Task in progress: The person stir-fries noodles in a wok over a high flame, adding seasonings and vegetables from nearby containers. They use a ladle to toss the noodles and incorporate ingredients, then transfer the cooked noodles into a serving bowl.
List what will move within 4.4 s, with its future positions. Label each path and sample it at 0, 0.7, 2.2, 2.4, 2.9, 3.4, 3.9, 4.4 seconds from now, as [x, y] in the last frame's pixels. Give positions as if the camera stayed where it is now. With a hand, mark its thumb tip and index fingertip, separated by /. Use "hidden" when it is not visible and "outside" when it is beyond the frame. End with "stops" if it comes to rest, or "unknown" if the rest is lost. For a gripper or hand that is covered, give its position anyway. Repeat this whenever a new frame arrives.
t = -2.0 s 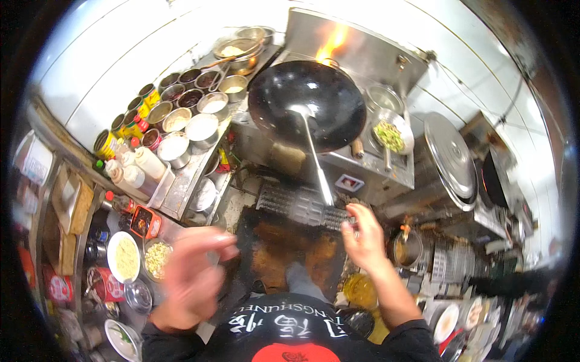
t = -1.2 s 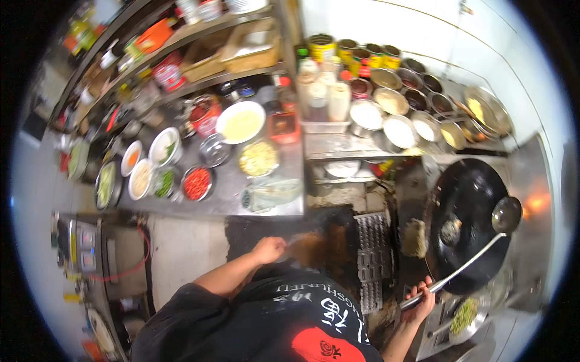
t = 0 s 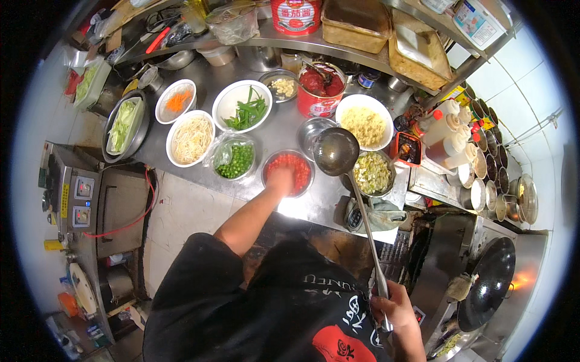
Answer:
long steel ladle: [362, 210] [371, 299] [349, 253] [398, 263] [466, 287] [488, 256] [471, 215] [514, 221]
handful of chopped red chilies: [285, 170] [331, 196] [354, 184] [395, 201] [424, 213] [423, 191] [418, 180] [434, 173]
handful of chopped scallions: hidden hidden hidden hidden [367, 164] [431, 184] [424, 172] [439, 177]
pinch of minced garlic: hidden hidden hidden hidden hidden hidden [354, 129] [445, 173]
left hand: [291, 178]/[291, 171] [297, 164]/[296, 155] [319, 163]/[324, 162] [362, 175]/[369, 174] [371, 176]/[372, 174] [389, 141]/[391, 139] [359, 140]/[359, 137] [425, 163]/[430, 159]
right hand: [373, 301]/[373, 294] [336, 317]/[337, 314] [306, 327]/[311, 319] [321, 331]/[327, 323] [370, 322]/[371, 320] [388, 320]/[391, 314] [390, 310]/[390, 302] [400, 309]/[397, 301]

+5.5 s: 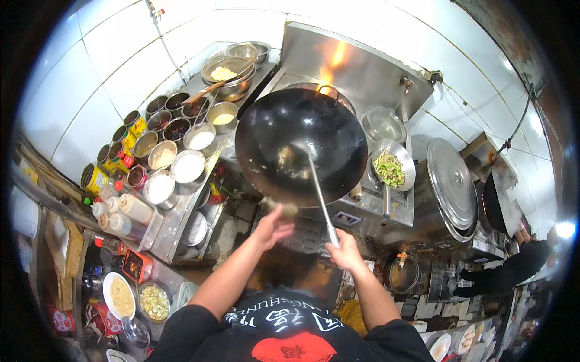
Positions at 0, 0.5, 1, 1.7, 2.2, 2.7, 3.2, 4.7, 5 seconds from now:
black wok: [301, 147] [319, 105] [316, 100] [316, 100] [316, 100] [313, 102] [303, 131] stops
long steel ladle: [319, 188] [332, 140] [338, 129] [343, 125] [322, 128] [341, 144] [321, 162] [233, 71] [235, 67]
beige folded cloth: [283, 209] [300, 135] [299, 132] [296, 134] [296, 134] [307, 143] [290, 186] hidden hidden
handful of chopped red chilies: hidden hidden [309, 99] [311, 107] [315, 110] [308, 108] [292, 144] [249, 137] [249, 137]
left hand: [280, 209]/[284, 212] [305, 136]/[306, 137] [305, 128]/[303, 139] [229, 261]/[227, 264] [280, 190]/[279, 189] [306, 138]/[305, 141] [287, 179]/[288, 184] [159, 126]/[159, 128] [181, 139]/[179, 141]
right hand: [328, 241]/[330, 233] [357, 179]/[357, 175] [360, 165]/[362, 157] [344, 168]/[345, 167] [346, 161]/[348, 151] [364, 189]/[370, 175] [332, 208]/[328, 203] [237, 112]/[242, 114] [238, 112]/[244, 113]

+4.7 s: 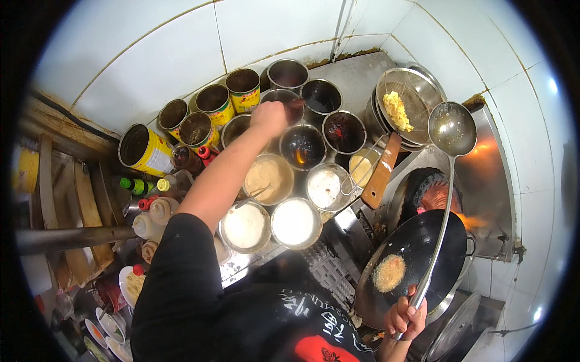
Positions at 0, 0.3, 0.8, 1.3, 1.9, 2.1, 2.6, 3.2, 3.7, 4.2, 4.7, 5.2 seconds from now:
long steel ladle: [448, 210] [455, 216] [440, 206] [380, 174] [393, 144] [395, 137] [387, 131] [380, 133] [382, 135] [384, 139] [395, 180] [421, 220]
small metal sauce spoon: hidden hidden [302, 157] [318, 116] hidden hidden hidden [295, 79] [301, 67] [309, 52] [316, 68] [253, 63]
left hand: [280, 120]/[277, 120] [300, 160]/[295, 157] [293, 162]/[292, 165] [306, 123]/[303, 124] [279, 81]/[277, 81] [286, 81]/[284, 80] [287, 85]/[285, 87] [285, 87]/[284, 89] [289, 87]/[285, 89] [296, 76]/[301, 80] [300, 96]/[303, 101] [232, 91]/[230, 94]
right hand: [415, 307]/[413, 291] [416, 318]/[416, 301] [411, 316]/[408, 299] [392, 250]/[383, 239] [395, 244]/[387, 230] [397, 243]/[389, 229] [391, 233]/[383, 221] [387, 219]/[377, 208] [384, 230]/[377, 217] [390, 219]/[380, 206] [397, 260]/[388, 248] [407, 313]/[401, 293]

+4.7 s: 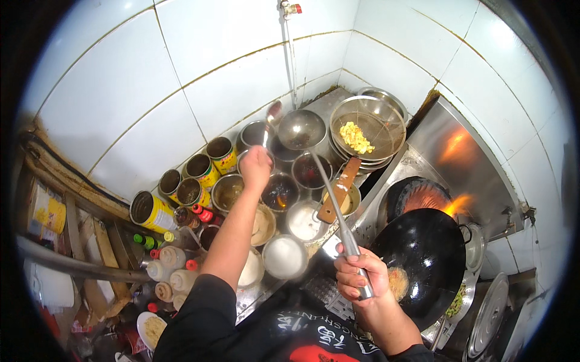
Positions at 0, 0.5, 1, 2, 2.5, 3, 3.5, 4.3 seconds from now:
long steel ladle: [330, 192] [359, 216] [337, 237] [322, 251] [318, 263] [322, 273] [312, 302] [326, 317]
small metal sauce spoon: [269, 125] [219, 133] [218, 165] [200, 231] [201, 232] [202, 233] [203, 234] hidden
left hand: [262, 150]/[266, 154] [208, 157]/[208, 160] [206, 181]/[205, 186] [189, 234]/[188, 234] [216, 234]/[211, 232] [204, 230]/[203, 232] [197, 257]/[203, 258] [201, 253]/[201, 253]
right hand: [354, 257]/[342, 248] [378, 302]/[368, 286] [369, 319]/[356, 304] [361, 332]/[349, 318] [358, 340]/[347, 327] [360, 344]/[349, 332] [356, 352]/[344, 344] outside/[352, 359]

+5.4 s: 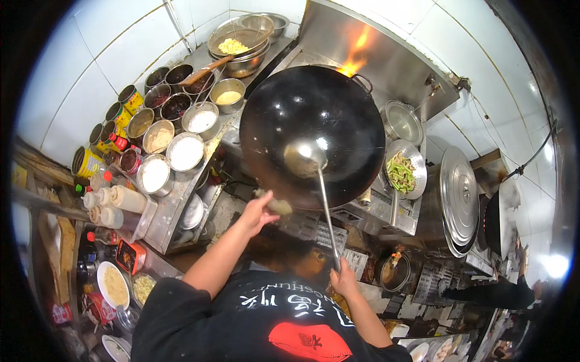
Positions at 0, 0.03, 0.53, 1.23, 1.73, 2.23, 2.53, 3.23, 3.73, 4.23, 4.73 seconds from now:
black wok: [312, 138] [313, 138] [325, 119] [335, 89] [336, 88] [336, 96] [330, 126] [328, 144] stops
long steel ladle: [324, 199] [323, 198] [354, 176] [343, 118] [345, 106] [361, 122] [400, 158] [439, 217] [382, 176] [343, 180] [364, 170]
perforated steel strainer with metal handle: [404, 171] [404, 171] [404, 171] [404, 171] [404, 171] [404, 171] [404, 171] [416, 164] [353, 127] [305, 117] [337, 93]
beige folded cloth: [275, 205] [277, 205] [303, 182] [319, 125] [322, 123] [329, 147] [309, 198] [315, 224] stops
green pepper and meat strips: [401, 173] [401, 173] [401, 173] [401, 173] [401, 173] [401, 173] [401, 173] [415, 169] [335, 134] [321, 165] [318, 164]
handful of chopped red chilies: hidden hidden [317, 138] [326, 84] [329, 86] [337, 104] [336, 139] [352, 170] hidden hidden hidden
left hand: [268, 191]/[276, 197] [269, 190]/[277, 195] [293, 172]/[295, 170] [315, 126]/[316, 129] [315, 125]/[316, 127] [306, 146]/[306, 145] [274, 188]/[275, 184] [402, 206]/[401, 207] [339, 220]/[337, 218] [302, 223]/[297, 216] [339, 211]/[333, 207]
right hand: [331, 271]/[338, 256] [331, 269]/[338, 255] [349, 220]/[348, 216] [335, 136]/[338, 133] [335, 131]/[343, 126] [367, 181]/[372, 163] [391, 229]/[396, 215] [416, 276]/[420, 264] [387, 237]/[390, 218] [358, 238]/[359, 217] [372, 243]/[376, 224]

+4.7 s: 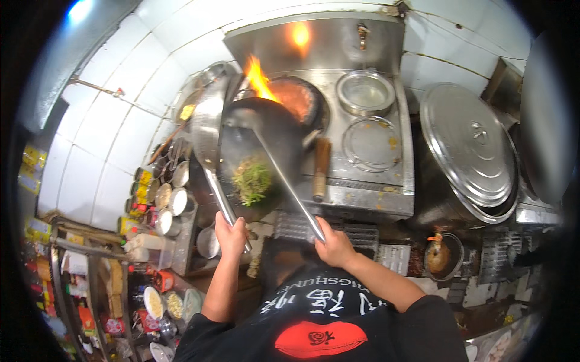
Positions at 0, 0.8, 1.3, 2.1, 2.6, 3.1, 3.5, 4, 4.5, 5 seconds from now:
black wok: [254, 158] [254, 158] [243, 156] [266, 105] [264, 108] [264, 108] [264, 108] [257, 111] [255, 126] [256, 123]
long steel ladle: [277, 169] [365, 143] [374, 107] [304, 120] [297, 125] [279, 123] [271, 128] [261, 136] [272, 132] [267, 125]
perforated steel strainer with metal handle: [210, 125] [377, 141] stops
beige folded cloth: [235, 232] [235, 232] [235, 218] [251, 148] [250, 149] [250, 149] [250, 149] [253, 151] [251, 191] [250, 189]
green pepper and meat strips: [252, 179] [252, 179] [248, 173] [261, 119] [260, 118] [256, 117] [243, 122] [237, 118] [242, 88] [240, 105]
left hand: [242, 217]/[235, 215] [302, 239]/[305, 239] [230, 214]/[234, 214] [268, 153]/[272, 157] [248, 263]/[250, 268] [261, 233]/[261, 235] [263, 163]/[267, 163] [252, 146]/[256, 145] [249, 181]/[253, 177] [250, 181]/[252, 174]
right hand: [320, 240]/[320, 219] [379, 229]/[386, 210] [378, 139]/[380, 139] [338, 157]/[323, 154] [313, 185]/[317, 177] [315, 151]/[307, 137] [303, 159]/[298, 141] [291, 182]/[291, 159] [299, 178]/[300, 156] [289, 170]/[292, 149]

